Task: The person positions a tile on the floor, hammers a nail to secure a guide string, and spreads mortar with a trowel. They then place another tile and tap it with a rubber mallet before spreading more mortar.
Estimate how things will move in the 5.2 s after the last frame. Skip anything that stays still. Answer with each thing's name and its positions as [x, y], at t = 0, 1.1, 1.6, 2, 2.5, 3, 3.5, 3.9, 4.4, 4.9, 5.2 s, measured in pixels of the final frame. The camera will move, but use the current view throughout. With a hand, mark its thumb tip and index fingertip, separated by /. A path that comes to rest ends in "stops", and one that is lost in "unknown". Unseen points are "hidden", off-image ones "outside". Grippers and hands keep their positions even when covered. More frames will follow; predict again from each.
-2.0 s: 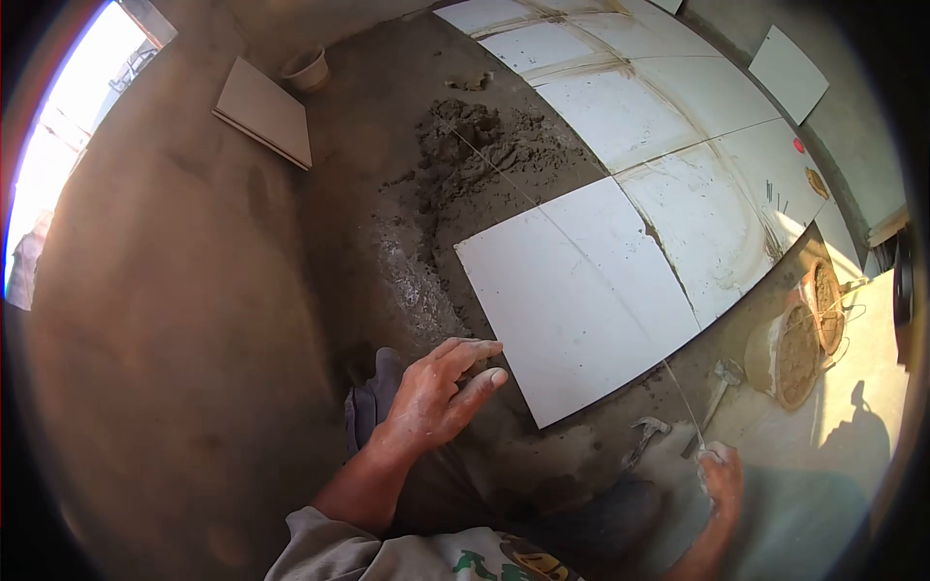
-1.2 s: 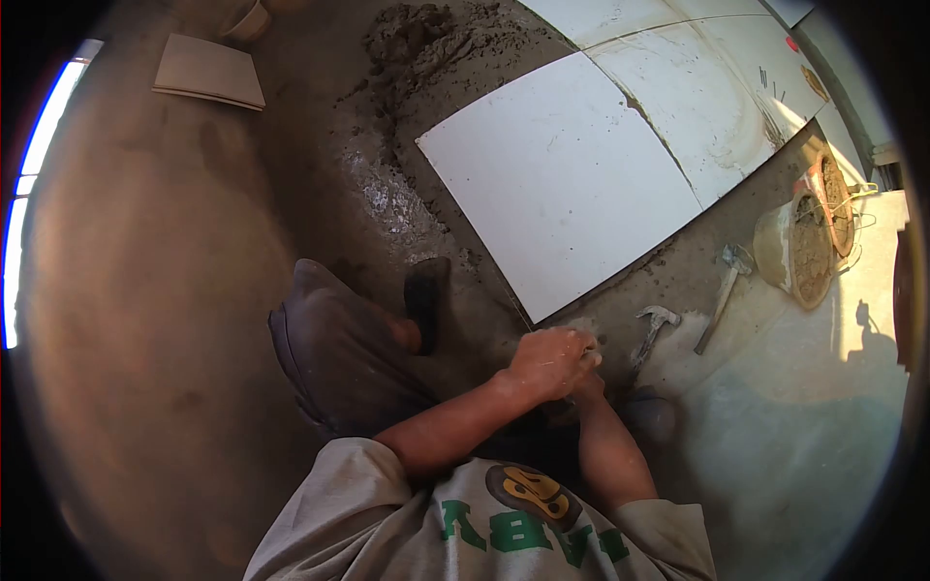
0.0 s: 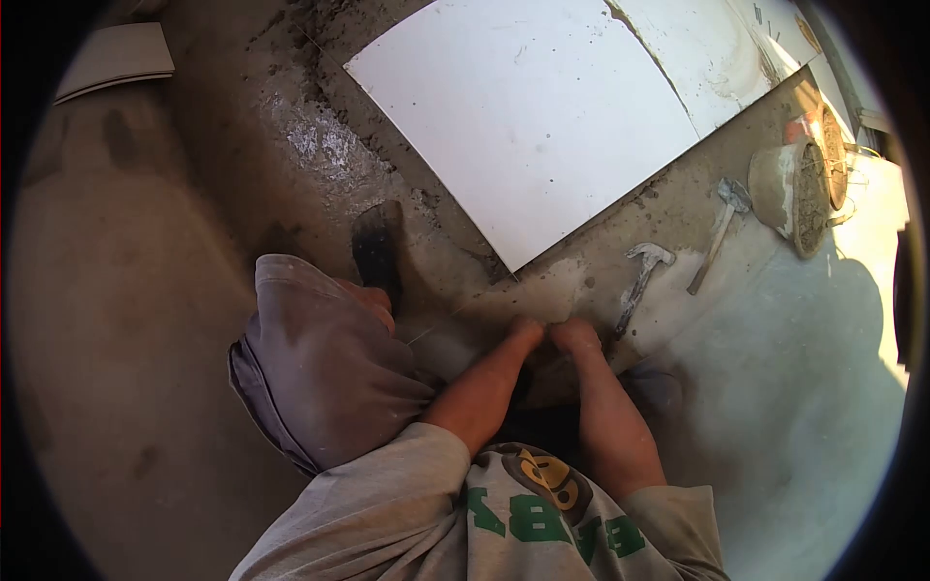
claw hammer: [636, 290] [636, 290] [636, 290] [636, 290] [636, 290] [641, 278] [645, 283] [663, 256] [630, 318] [631, 355] [622, 365]
left hand: [539, 326]/[535, 328] [561, 326]/[555, 330] unknown
right hand: [548, 325]/[562, 326] [551, 326]/[561, 330] [555, 331]/[570, 337] [556, 326]/[568, 334] [604, 303]/[628, 300] [629, 287]/[651, 285] [639, 288]/[650, 280] [653, 268]/[659, 254] [622, 322]/[629, 311] [624, 361]/[629, 346] [611, 380]/[617, 361]

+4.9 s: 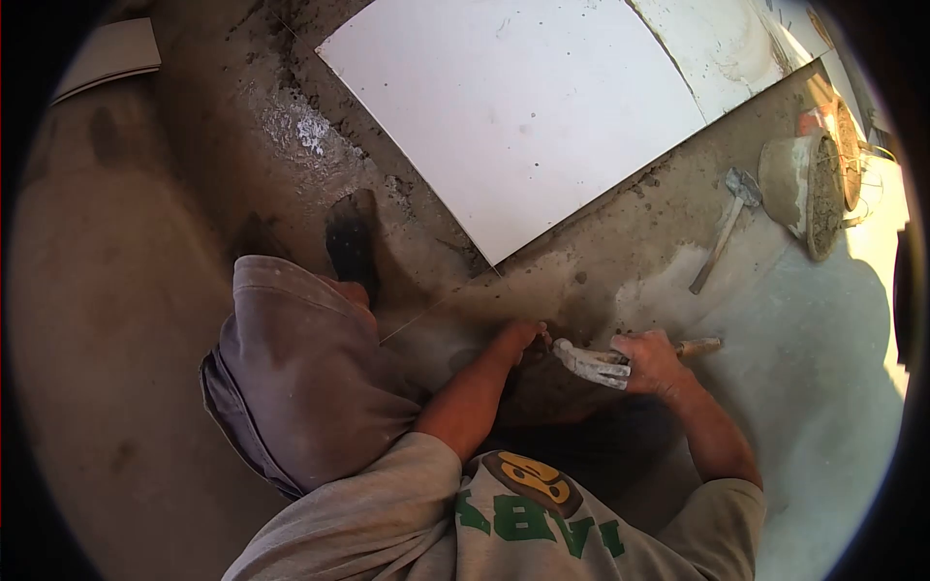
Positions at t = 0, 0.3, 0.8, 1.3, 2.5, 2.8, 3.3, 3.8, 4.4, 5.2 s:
claw hammer: [622, 362] [612, 372] [608, 371] [606, 368] [600, 376] stops
right hand: [613, 369]/[620, 352] [598, 388]/[606, 368] [595, 381]/[604, 365] [594, 379]/[601, 363] [588, 388]/[592, 369] [591, 385]/[595, 367] [593, 384]/[592, 370] [595, 384]/[594, 369] [590, 380]/[593, 368] [589, 377]/[591, 366]

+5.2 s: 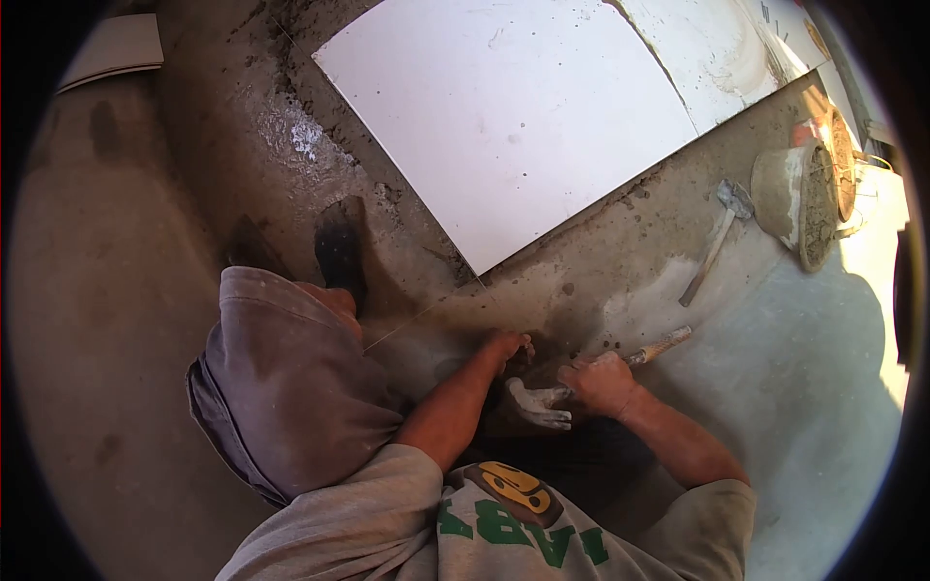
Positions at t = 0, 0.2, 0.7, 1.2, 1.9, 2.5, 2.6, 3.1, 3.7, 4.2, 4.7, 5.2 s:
claw hammer: [581, 388] [590, 375] [579, 392] [591, 373] [589, 370] [591, 375] [591, 370] [647, 326] [642, 314] [641, 314] [640, 310] [664, 300]
thin white guide string: [398, 174] [397, 173] [397, 174] [397, 174] [397, 175] [397, 174] [396, 174] [399, 172] [401, 168] [401, 170] [401, 166] [345, 125]
left hand: [529, 335]/[531, 344] [528, 335]/[531, 344] [529, 337]/[533, 348] [528, 337]/[530, 348] [528, 336]/[530, 344] [528, 336]/[531, 346] [526, 335]/[529, 344] [501, 321]/[502, 327] [495, 300]/[496, 304] [496, 296]/[492, 313] [495, 296]/[484, 304] [468, 251]/[458, 264]
right hand: [574, 389]/[576, 377] [581, 383]/[582, 376] [574, 393]/[577, 380] [577, 380]/[577, 372] [578, 371]/[579, 365] [581, 371]/[584, 368] [584, 370]/[586, 364] [634, 323]/[638, 312] [631, 317]/[637, 310] [631, 316]/[637, 310] [632, 313]/[638, 306] [649, 305]/[655, 301]

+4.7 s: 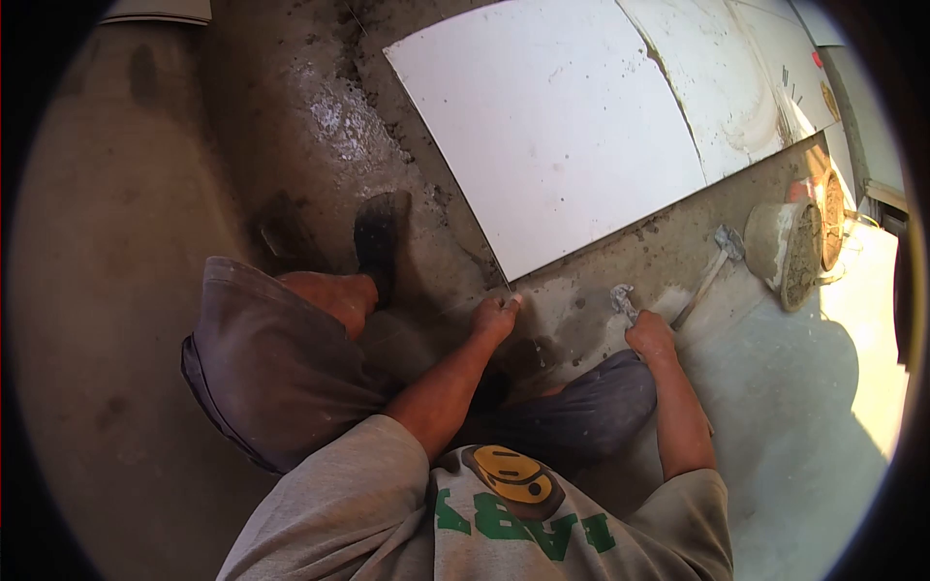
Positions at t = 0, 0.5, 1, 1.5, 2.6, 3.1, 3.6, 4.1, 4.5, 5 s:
claw hammer: [642, 327] [668, 318] [796, 163] hidden hidden hidden hidden hidden hidden hidden
thin white guide string: [448, 171] [486, 157] stops
left hand: [519, 302]/[505, 308] [521, 258]/[504, 268] [124, 109]/[145, 153] unknown
right hand: [635, 328]/[640, 323] [657, 321]/[660, 318] [808, 188]/[811, 202] unknown

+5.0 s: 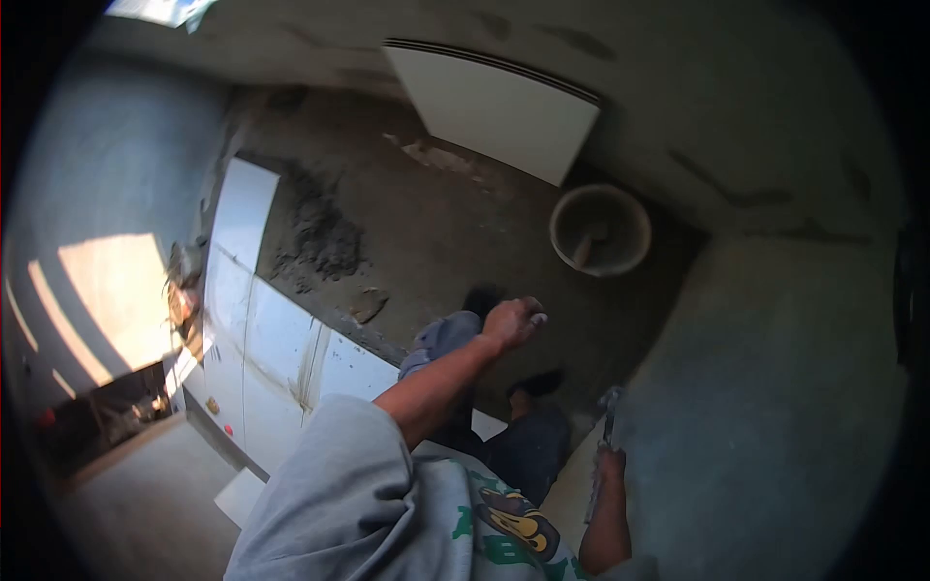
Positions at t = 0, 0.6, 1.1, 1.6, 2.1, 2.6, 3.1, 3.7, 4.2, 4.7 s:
claw hammer: [604, 442] [617, 395] [563, 377] [564, 334] stops
thin white guide string: hidden [548, 288] [548, 288] [496, 270] [481, 264] [486, 270] [486, 274] [524, 290] [554, 307] [564, 310]
left hand: [543, 319]/[538, 313] [609, 334]/[611, 327] [632, 339]/[633, 337] [630, 339]/[635, 329] [605, 340]/[606, 330] [603, 340]/[605, 330] [604, 340]/[606, 330] [608, 339]/[610, 330] [627, 338]/[631, 332] [637, 353]/[641, 351]
right hand: [601, 444]/[603, 446] [604, 404]/[602, 410] [558, 378]/[556, 380] [648, 356]/[655, 355] [644, 340]/[649, 339] [645, 346]/[651, 343] [640, 348]/[646, 347] stops

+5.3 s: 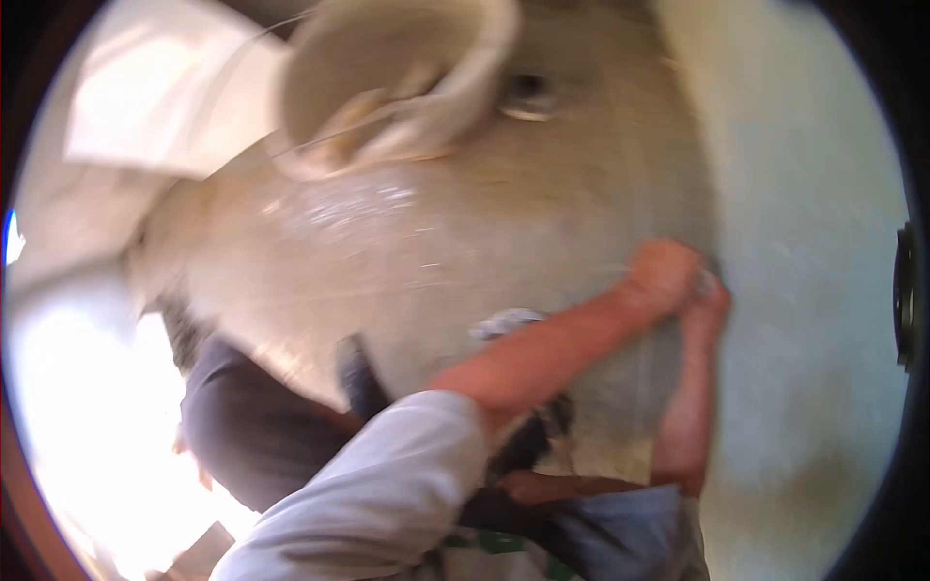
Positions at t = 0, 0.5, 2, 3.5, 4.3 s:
claw hammer: [543, 395] [543, 395] [591, 430] [738, 361] [724, 348]
thin white guide string: [414, 295] [314, 292] [298, 291] [371, 290] [376, 289]
left hand: [685, 286]/[682, 275] [694, 278]/[691, 274] [697, 267]/[697, 265] [679, 279]/[689, 266] [674, 280]/[684, 267]
right hand: [688, 280]/[694, 271] [669, 340]/[669, 334] [568, 432]/[581, 421] [703, 408]/[697, 416] [698, 403]/[694, 411]

